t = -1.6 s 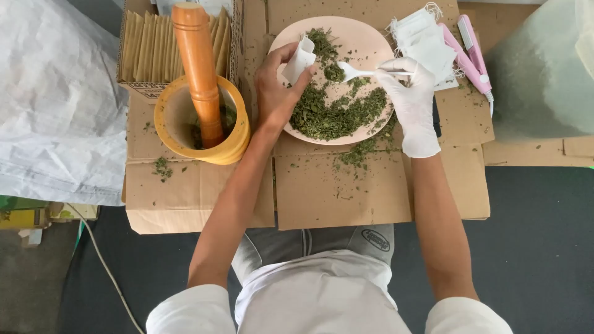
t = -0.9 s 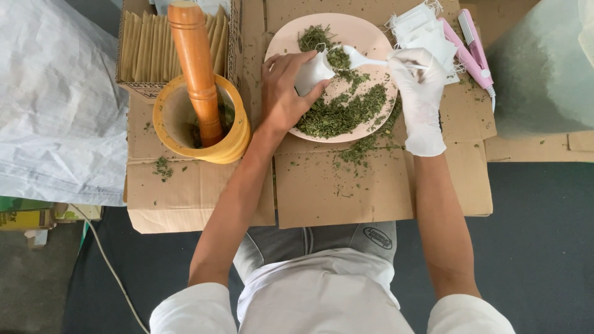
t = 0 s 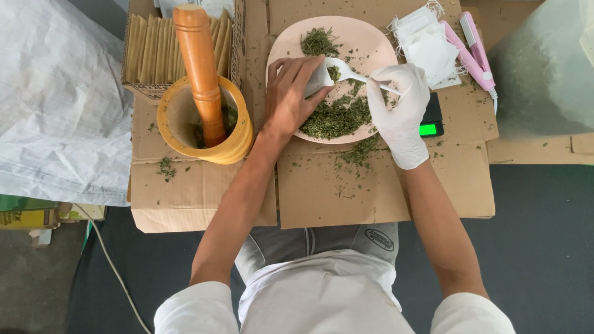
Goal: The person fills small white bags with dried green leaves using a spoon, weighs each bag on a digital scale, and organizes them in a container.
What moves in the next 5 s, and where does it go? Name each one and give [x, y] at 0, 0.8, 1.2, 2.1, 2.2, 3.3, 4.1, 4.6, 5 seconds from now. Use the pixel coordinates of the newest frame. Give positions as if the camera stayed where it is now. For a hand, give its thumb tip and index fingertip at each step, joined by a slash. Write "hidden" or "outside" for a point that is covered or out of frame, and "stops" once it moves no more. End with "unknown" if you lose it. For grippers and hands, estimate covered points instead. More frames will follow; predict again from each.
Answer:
white plastic spoon: [355, 76] [355, 61] [328, 91] [334, 98] [335, 92] [366, 61] [352, 71] [348, 74] [359, 58]
small white drawstring bag: [320, 76] [313, 75] [295, 54] [292, 51] [291, 51] [308, 66] [316, 78] [315, 78] [310, 70]
left hand: [333, 89]/[321, 59] [336, 83]/[315, 51] [314, 61]/[290, 36] [311, 58]/[286, 32] [311, 58]/[284, 32] [329, 75]/[306, 43] [335, 90]/[318, 54] [335, 90]/[316, 53] [332, 79]/[308, 45]
right hand: [372, 77]/[378, 77] [377, 79]/[377, 80] [349, 87]/[345, 86] [355, 92]/[347, 96] [358, 88]/[349, 89] [396, 60]/[394, 57] [378, 75]/[376, 76] [369, 84]/[364, 86] [381, 71]/[376, 73]

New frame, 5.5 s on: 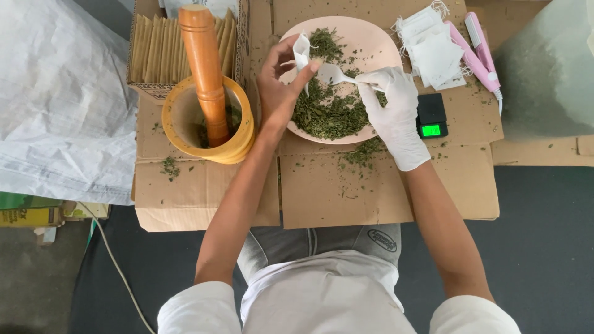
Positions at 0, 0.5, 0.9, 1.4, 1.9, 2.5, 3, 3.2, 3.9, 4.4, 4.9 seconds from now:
white plastic spoon: [343, 78] [337, 84] [336, 89] [370, 58] [367, 54] [345, 97] [346, 100] stops
small white drawstring bag: [302, 56] [299, 54] [302, 56] [316, 71] [315, 71] [326, 69] [355, 72] [348, 67] [350, 75] [350, 76] [351, 89]
left hand: [318, 62]/[298, 38] [316, 61]/[293, 37] [320, 64]/[294, 37] [334, 81]/[316, 48] [335, 81]/[313, 48] [342, 82]/[327, 55] [336, 78]/[345, 79] [331, 75]/[336, 80] [354, 93]/[351, 86] [345, 87]/[350, 89] [348, 87]/[343, 98]
right hand: [360, 82]/[357, 79] [361, 82]/[355, 81] [358, 82]/[353, 85] [409, 65]/[401, 63] [390, 73]/[384, 70] [324, 112]/[341, 93] [357, 89]/[354, 76] [370, 83]/[362, 86] [363, 79]/[370, 75] [361, 79]/[368, 78] [362, 84]/[371, 84]

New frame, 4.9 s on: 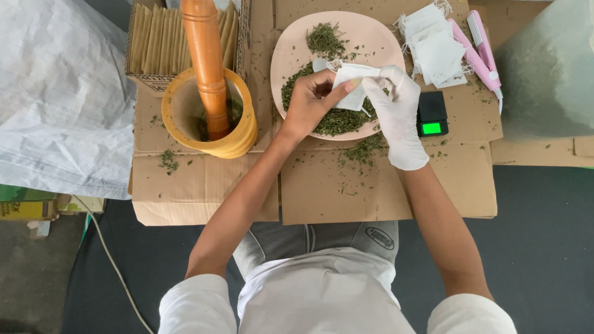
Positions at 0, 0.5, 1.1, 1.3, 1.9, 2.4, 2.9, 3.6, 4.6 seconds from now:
small white drawstring bag: [354, 85] [352, 87] [343, 74] [342, 74] [348, 71] [355, 76] [359, 73] [436, 97] [440, 105]
left hand: [351, 83]/[347, 94] [356, 83]/[346, 97] [339, 75]/[345, 81] [333, 75]/[341, 78] [355, 93]/[355, 78] [347, 91]/[348, 98] [346, 82]/[344, 88] [427, 89]/[411, 98] [426, 90]/[423, 90]
right hand: [365, 81]/[374, 81] [364, 81]/[371, 85] [355, 83]/[359, 78] [356, 84]/[361, 77] [355, 76]/[372, 87] [362, 77]/[371, 79] [376, 72]/[381, 70] [461, 93]/[464, 88] [483, 103]/[481, 100]

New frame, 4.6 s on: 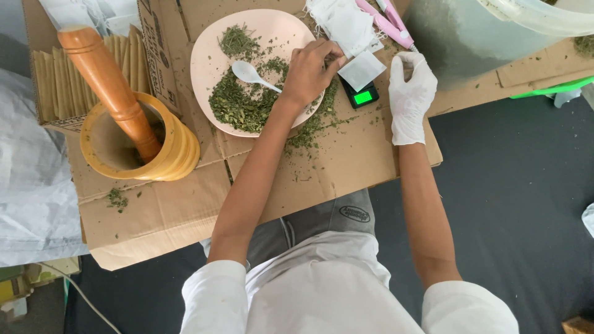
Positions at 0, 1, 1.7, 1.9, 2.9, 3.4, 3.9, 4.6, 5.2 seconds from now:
small white drawstring bag: [362, 70] [362, 70] [362, 70] [360, 70] [251, 31] [134, 32] [39, 28] [6, 40] [11, 23]
left hand: [345, 61]/[342, 62] [344, 63]/[342, 63] [344, 64]/[342, 64] [345, 63]/[345, 62] [250, 2]/[235, 22] unknown
right hand: [399, 59]/[397, 56] [398, 61]/[394, 66] [386, 60]/[388, 78] [382, 64]/[382, 64] [276, 10]/[271, 10] outside [84, 1]/[84, 6] [45, 4]/[50, 9] outside

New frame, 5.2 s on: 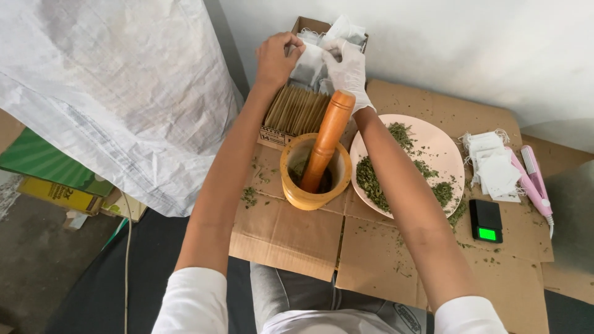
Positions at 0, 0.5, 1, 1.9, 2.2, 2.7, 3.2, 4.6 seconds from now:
small white drawstring bag: [309, 64] [304, 64] [304, 66] [304, 65] [312, 77] stops
left hand: [303, 47]/[300, 52] [291, 56]/[291, 60] [290, 56]/[290, 63] [288, 57]/[291, 70] [289, 53]/[296, 55] [320, 58]/[325, 48] [414, 68]/[418, 68] [473, 175]/[492, 168]
right hand: [325, 54]/[322, 51] [318, 60]/[316, 57] [317, 61]/[314, 64] [320, 45]/[315, 50] [333, 32]/[323, 33] [354, 62]/[349, 50] [409, 104]/[402, 98] [525, 186]/[527, 181]

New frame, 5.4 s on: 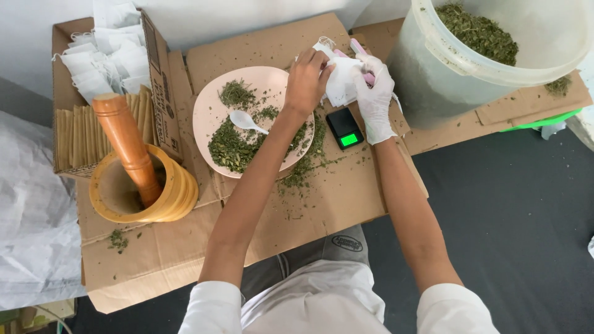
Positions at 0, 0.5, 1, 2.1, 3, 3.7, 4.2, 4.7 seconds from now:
white plastic spoon: [252, 125] [252, 125] [252, 125] [252, 125] [262, 118] [273, 138] [245, 154] [249, 130]
small white drawstring bag: [343, 78] [344, 76] [308, 83] [231, 113] [221, 114] [211, 110] [204, 111] [204, 111]
left hand: [332, 66]/[325, 68] [334, 71]/[329, 66] [299, 83]/[293, 90] [235, 110]/[234, 113] [221, 108]/[222, 110] [210, 103]/[209, 103] [204, 102]/[202, 104] [201, 103]/[201, 104]
right hand: [359, 71]/[360, 59] [360, 68]/[361, 64] [325, 90]/[335, 69] [264, 125]/[270, 121] [272, 117]/[281, 119] [286, 134]/[285, 141] [255, 147]/[256, 156] [251, 131]/[256, 141]

